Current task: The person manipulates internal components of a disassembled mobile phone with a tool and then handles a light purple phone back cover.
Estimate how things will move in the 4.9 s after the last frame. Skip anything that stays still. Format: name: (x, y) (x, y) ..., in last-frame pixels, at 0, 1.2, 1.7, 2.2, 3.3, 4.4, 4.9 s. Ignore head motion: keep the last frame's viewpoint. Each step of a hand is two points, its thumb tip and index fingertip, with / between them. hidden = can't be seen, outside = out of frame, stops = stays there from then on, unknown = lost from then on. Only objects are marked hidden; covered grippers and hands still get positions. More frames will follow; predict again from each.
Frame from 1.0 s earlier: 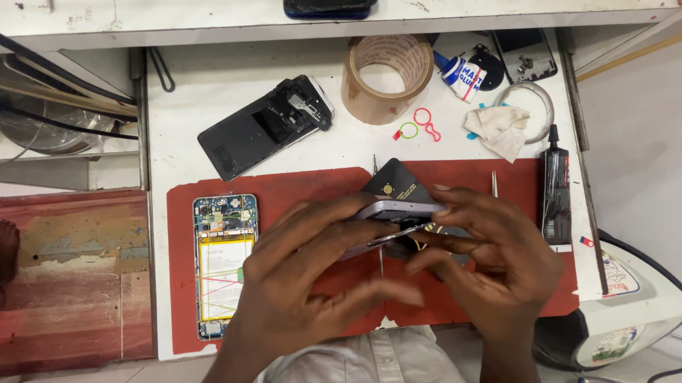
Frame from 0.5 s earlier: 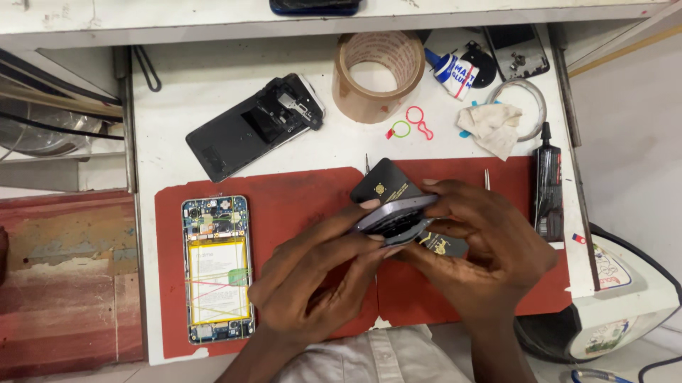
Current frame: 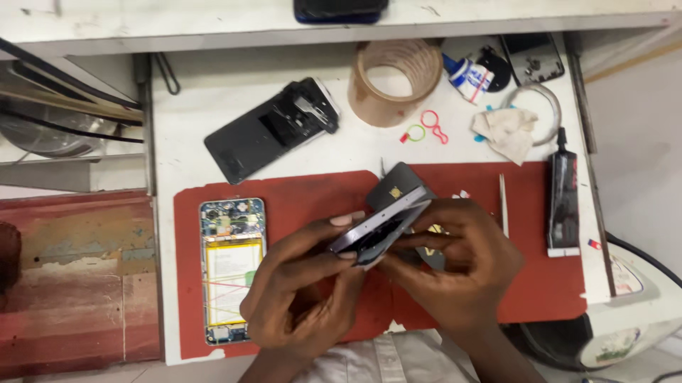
light purple phone with loose back cover: (380, 227) (327, 209) (345, 232) (359, 235) (371, 239) (361, 235) (381, 218)
black card with gold shield print: (418, 213) (417, 215) (464, 221) (460, 230) (458, 260) (436, 314) (454, 293)
left hand: (361, 251)/(339, 249) (290, 202)/(306, 180) (387, 263)/(340, 183) (378, 235)/(365, 201) (387, 221)/(377, 200) (393, 233)/(360, 214) (320, 191)/(329, 153)
right hand: (374, 247)/(417, 208) (405, 213)/(437, 171) (460, 200)/(491, 171) (452, 217)/(473, 182) (428, 246)/(429, 231) (396, 293)/(420, 285) (419, 259)/(420, 259)

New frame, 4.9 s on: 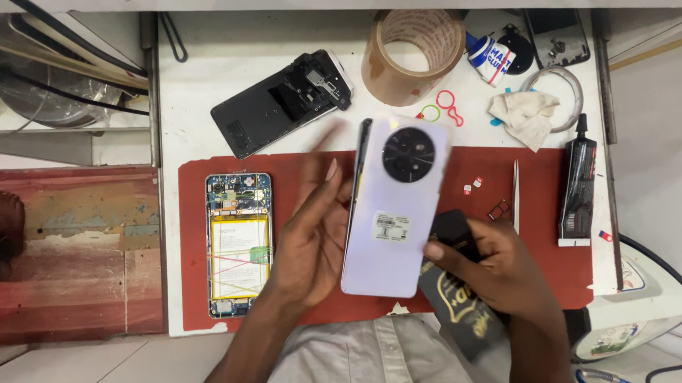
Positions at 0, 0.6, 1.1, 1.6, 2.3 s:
light purple phone with loose back cover: (394, 209) (386, 203) (400, 209) (365, 182) (340, 172)
black card with gold shield print: (460, 287) (463, 296) (469, 309) (458, 305) (432, 313)
left hand: (333, 177)/(343, 138) (329, 159)/(397, 152) (345, 166)/(377, 142) (313, 165)/(352, 134) (290, 167)/(324, 125)
right hand: (426, 252)/(427, 252) (429, 256)/(428, 253) (432, 269)/(436, 270) (431, 261)/(435, 269) (424, 249)/(434, 280)

